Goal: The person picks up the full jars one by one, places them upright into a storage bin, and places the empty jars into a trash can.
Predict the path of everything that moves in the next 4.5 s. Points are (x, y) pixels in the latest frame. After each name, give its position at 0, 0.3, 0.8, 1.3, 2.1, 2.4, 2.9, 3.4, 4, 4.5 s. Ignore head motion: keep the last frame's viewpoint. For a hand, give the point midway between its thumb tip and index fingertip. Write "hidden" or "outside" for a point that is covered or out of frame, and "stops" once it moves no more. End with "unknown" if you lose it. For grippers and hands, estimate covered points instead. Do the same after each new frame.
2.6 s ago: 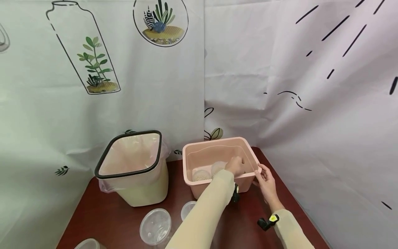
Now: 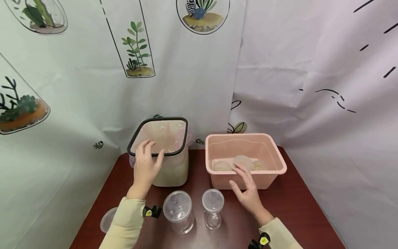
tall narrow clear empty jar: (213, 208) (213, 208) (213, 208) (213, 208) (210, 204) (210, 200) (210, 184) (207, 158) (194, 133) (176, 123)
left hand: (155, 148) (141, 150) (134, 152) stops
right hand: (230, 178) (222, 185) (214, 196) (211, 205) (208, 205) (208, 200) (211, 183) (212, 156) (198, 132) (176, 119)

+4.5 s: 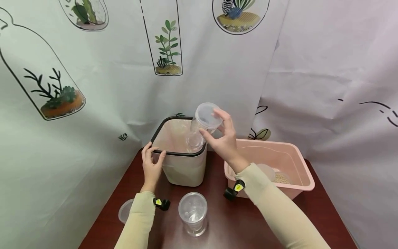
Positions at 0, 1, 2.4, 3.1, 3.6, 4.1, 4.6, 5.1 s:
tall narrow clear empty jar: (204, 124) (180, 139) hidden hidden hidden hidden hidden hidden
right hand: (204, 120) (175, 140) (182, 144) (188, 170) (190, 191) (192, 212) (191, 219) (195, 214)

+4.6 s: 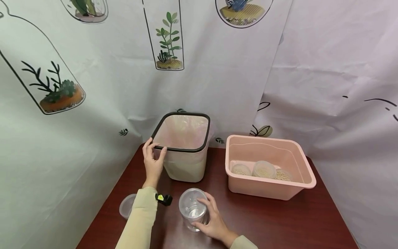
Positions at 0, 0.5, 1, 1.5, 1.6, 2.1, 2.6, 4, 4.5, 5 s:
large wide clear empty jar: (194, 209) (196, 204) (200, 193) (205, 174) (208, 169) (211, 145) (203, 125) (184, 139) (182, 142) (182, 142)
right hand: (191, 215) (195, 211) (200, 196) (208, 176) (211, 172) (215, 146) (204, 127) (185, 137) (188, 135) (186, 139)

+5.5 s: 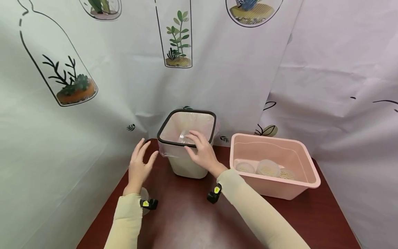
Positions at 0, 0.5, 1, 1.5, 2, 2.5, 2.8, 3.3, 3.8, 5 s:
short clear empty jar: (144, 199) (144, 199) (144, 199) (144, 199) (144, 199) (139, 201) (139, 201) (140, 196) (141, 183) (159, 140)
left hand: (148, 149) (124, 163) (105, 180) (107, 188) (105, 190) (106, 190) (106, 191) (107, 191) (111, 185) (132, 156)
right hand: (181, 143) (161, 168) (146, 187) (139, 197) (136, 206) (135, 211) (135, 213) (134, 206) (137, 191) (160, 145)

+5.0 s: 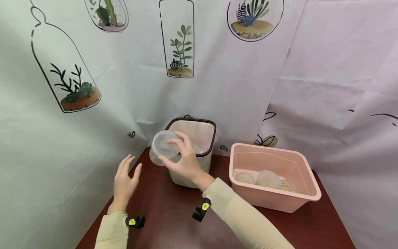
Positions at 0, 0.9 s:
short clear empty jar: (164, 147) (191, 143)
left hand: (132, 162) (159, 145)
right hand: (161, 152) (186, 145)

